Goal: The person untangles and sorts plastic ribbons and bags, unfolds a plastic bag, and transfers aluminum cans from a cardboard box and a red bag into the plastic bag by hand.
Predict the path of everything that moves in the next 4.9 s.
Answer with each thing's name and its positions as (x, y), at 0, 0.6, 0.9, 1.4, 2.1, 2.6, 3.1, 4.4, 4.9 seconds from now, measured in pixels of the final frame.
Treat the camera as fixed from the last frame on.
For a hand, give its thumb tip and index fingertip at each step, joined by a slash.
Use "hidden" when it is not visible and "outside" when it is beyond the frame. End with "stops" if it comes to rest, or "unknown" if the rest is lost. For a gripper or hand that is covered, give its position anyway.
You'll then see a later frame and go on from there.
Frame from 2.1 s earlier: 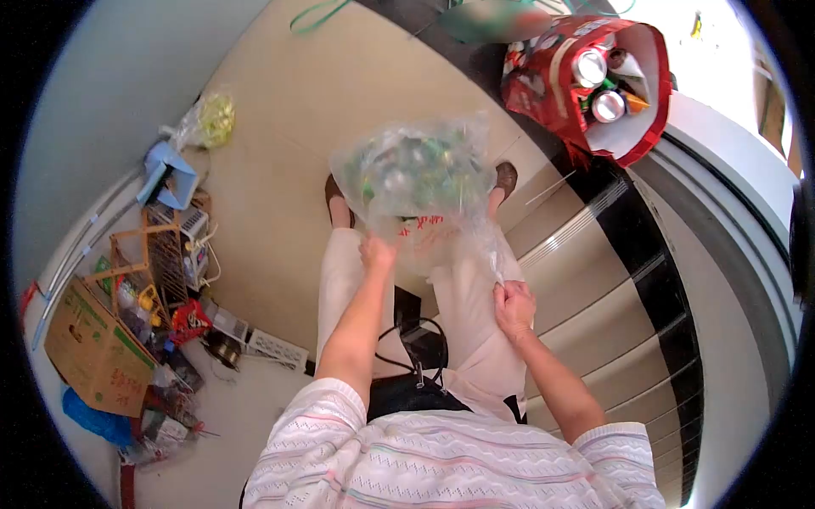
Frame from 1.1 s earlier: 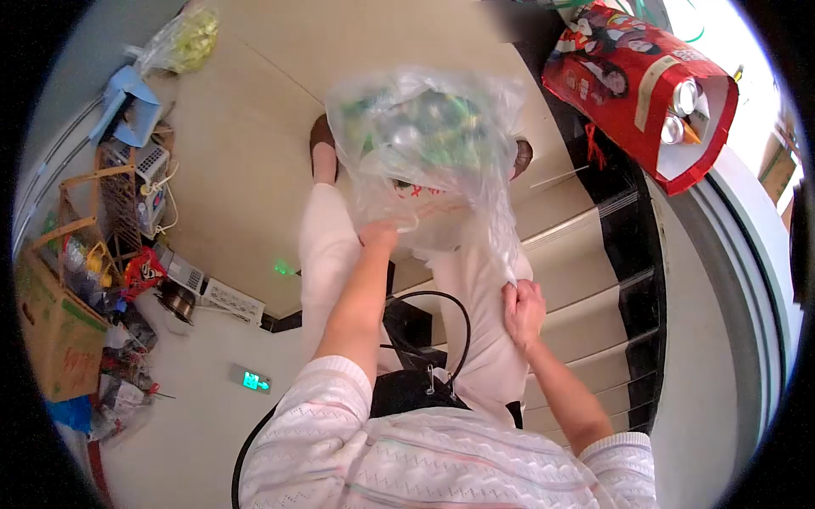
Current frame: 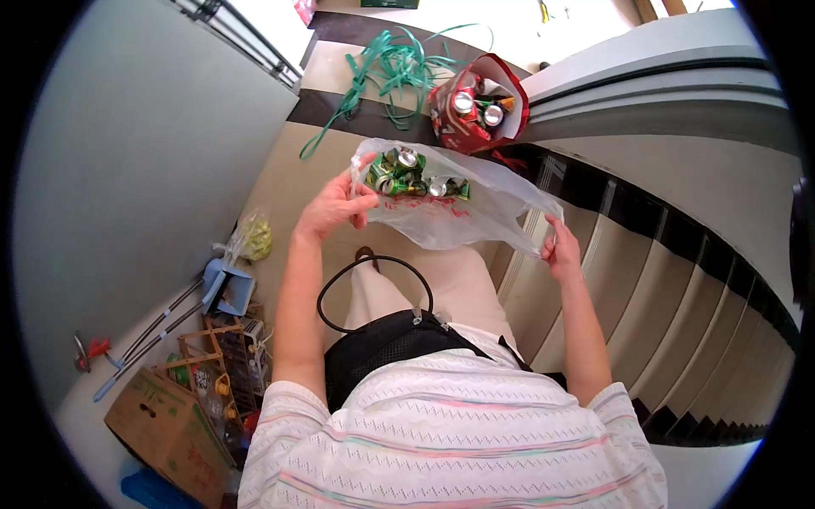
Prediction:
clear plastic bag: (446, 197) (485, 135) (455, 114) (456, 114) (449, 107) (448, 111) (448, 107) stops
green and yellow can: hidden hidden hidden (490, 114) (436, 162) hidden hidden hidden hidden
red and yellow can: hidden hidden hidden (471, 84) (471, 84) (468, 110) (473, 95) (441, 102) (441, 102)
red cola can: hidden hidden hidden hidden (457, 91) (457, 91) hidden (469, 125) (474, 102)
left hand: (372, 199)/(371, 161) (459, 137)/(464, 125) (444, 124)/(457, 124) (431, 118)/(446, 115) (418, 121)/(439, 114) (414, 119)/(437, 113) (418, 118)/(438, 112) stops
right hand: (558, 219)/(546, 217) (561, 181)/(570, 173) (468, 111)/(472, 89) (510, 116)/(518, 114) (452, 170)/(457, 172) (475, 121)/(482, 105) (478, 115)/(481, 111) (467, 134)/(471, 129) (481, 126)/(484, 123)

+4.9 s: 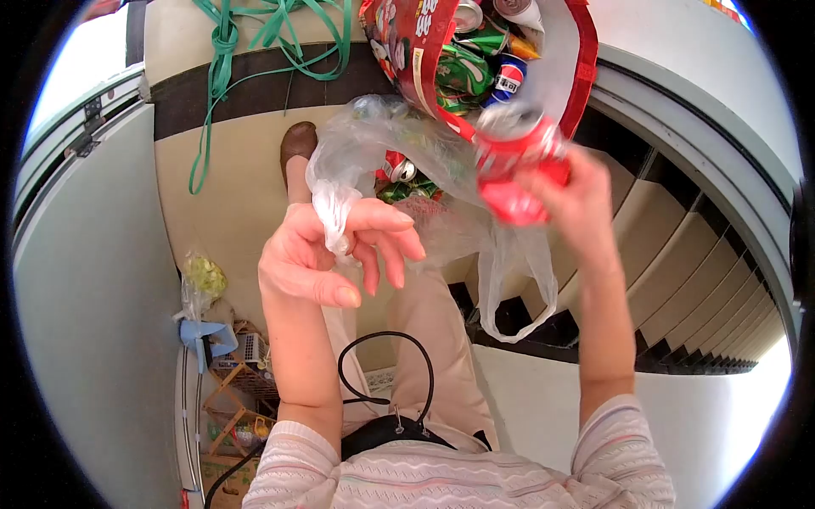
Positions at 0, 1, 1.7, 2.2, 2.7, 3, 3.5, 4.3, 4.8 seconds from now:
clear plastic bag: (420, 185) (426, 181) (428, 176) (435, 189) (465, 184) (456, 192) (434, 203) (462, 194) (457, 199)
red cola can: (520, 163) (380, 178) hidden hidden hidden hidden hidden hidden hidden
red cola can: (466, 17) (501, 13) (401, 174) stops
blue Pepsi can: (507, 80) (507, 80) (507, 80) (511, 75) (424, 212) (417, 196) stops
white can and orange can: (520, 28) (520, 28) (520, 28) (520, 28) (520, 28) (531, 35) (594, 94) (446, 190) (446, 190)
green and orange soda can: (463, 70) (463, 70) (463, 70) (463, 70) (463, 70) (463, 70) (463, 70) (450, 67) (551, 142)
left hand: (345, 310)/(403, 215) (344, 304)/(398, 212) (363, 304)/(421, 216) (358, 307)/(415, 218) (375, 310)/(435, 226) (373, 309)/(429, 231) (330, 319)/(395, 228) (360, 321)/(425, 242) (360, 316)/(425, 235)
right hand: (515, 174)/(518, 150) (490, 23)/(509, 4) (466, 190)/(461, 174) (507, 82)/(525, 83) (438, 219)/(444, 181) (538, 37)/(552, 21) (583, 118)/(579, 109) (458, 74)/(477, 63) (559, 185)/(555, 158)

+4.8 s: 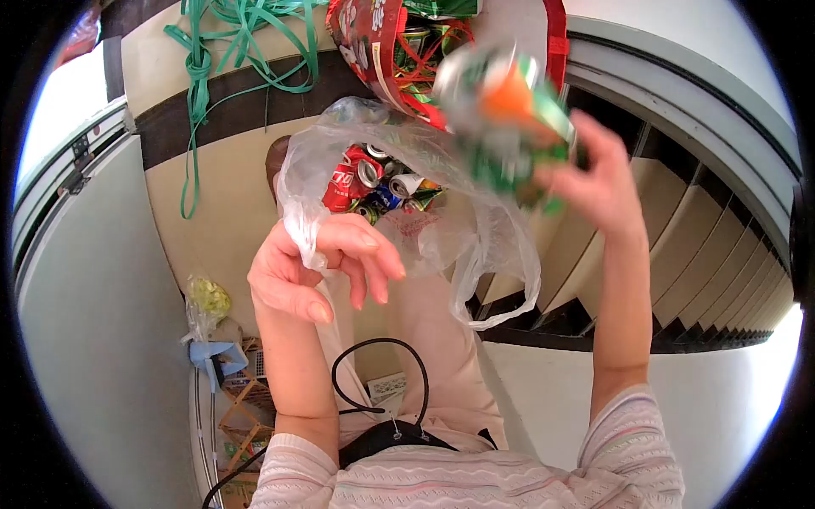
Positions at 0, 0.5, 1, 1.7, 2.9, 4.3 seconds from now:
clear plastic bag: (405, 197) (422, 185) (389, 178) (380, 184) (391, 173) (382, 156)
green and orange soda can: (507, 121) (374, 161) (374, 161) (374, 161) (374, 161) hidden
green and orange soda can: (441, 8) (441, 8) (423, 22) (457, 194) (408, 258) (360, 137)
left hand: (317, 328)/(373, 240) (378, 319)/(441, 244) (349, 321)/(415, 242) (365, 207)/(366, 125) (288, 143)/(327, 107) (354, 212)/(400, 193)
right hand: (530, 169)/(524, 140) (475, 72)/(479, 52) (431, 19)/outside (478, 238)/(473, 202) (420, 255)/(411, 239) (453, 42)/(458, 30)

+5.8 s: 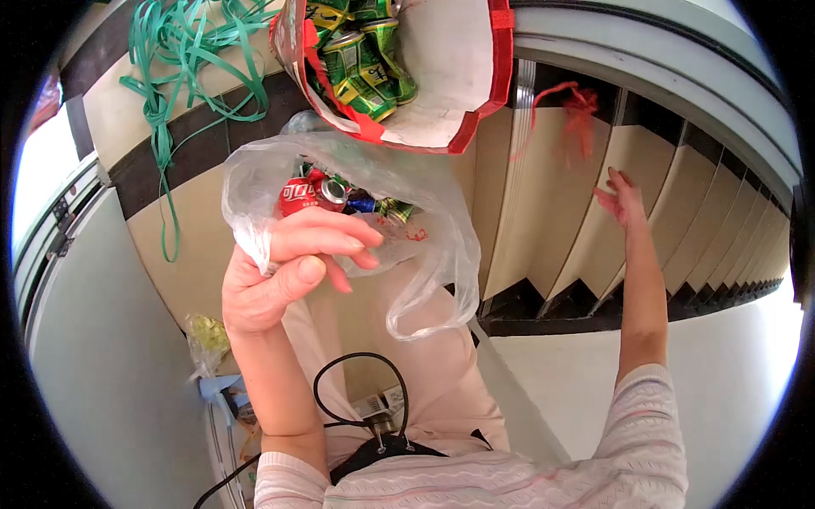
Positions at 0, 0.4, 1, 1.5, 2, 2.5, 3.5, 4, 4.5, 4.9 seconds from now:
clear plastic bag: (357, 210) (344, 199) (311, 189) (316, 198) (276, 190) (267, 192) (240, 174) (241, 178) (268, 161) (261, 155)
tangled red string: (576, 112) (528, 74) stops
green and yellow can: (388, 57) (385, 58) (411, 36) (360, 213) (295, 189) (295, 189) hidden hidden hidden hidden
green and yellow can: (349, 66) (349, 66) (349, 66) (349, 66) (357, 73) (374, 30) (265, 163) hidden hidden hidden
green and yellow can: hidden hidden hidden hidden hidden hidden (335, 37) (389, 196) (322, 174) (322, 174)
green and yellow can: hidden hidden hidden hidden hidden hidden hidden hidden (346, 7) (344, 27)
left hand: (312, 268)/(353, 243) (302, 257)/(344, 236) (282, 247)/(324, 228) (265, 275)/(307, 264) (262, 284)/(301, 274) (251, 273)/(286, 265) (230, 264)/(260, 256) (208, 262)/(242, 260) (212, 263)/(247, 261) (220, 256)/(247, 251)
right hand: (611, 169)/(610, 167) (384, 53)/(401, 50) (439, 29)/(438, 25) (398, 236)/(390, 207) (356, 54)/(386, 60) (412, 26)/(419, 6) (310, 16)/(311, 22) (393, 215)/(392, 181) (356, 23)/outside (347, 41)/(358, 26)

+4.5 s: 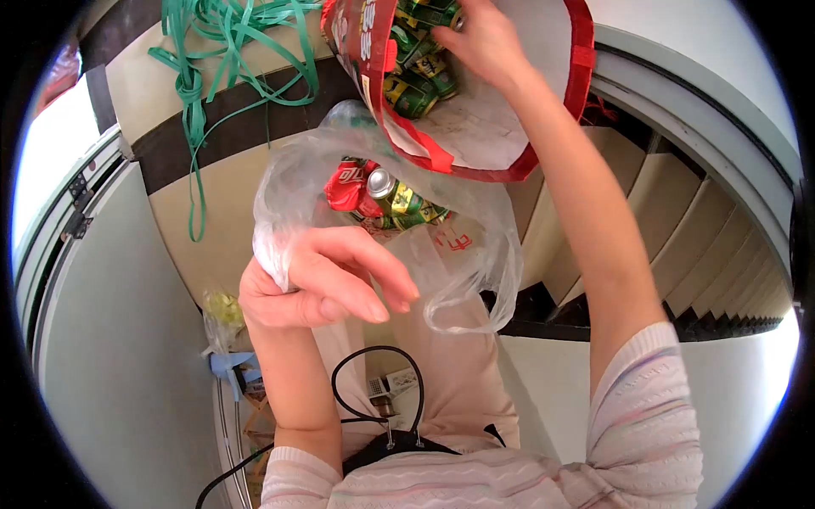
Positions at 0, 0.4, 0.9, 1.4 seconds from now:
clear plastic bag: (395, 210) (379, 197) (409, 201) (416, 210)
green and yellow can: (433, 13) (419, 29) (432, 248) (381, 199)
left hand: (329, 314)/(375, 315) (334, 304)/(372, 303) (359, 305)/(395, 313) (345, 305)/(377, 315)
right hand: (442, 32)/outside (423, 45)/(433, 30) (464, 259)/(467, 253) (438, 209)/(427, 191)

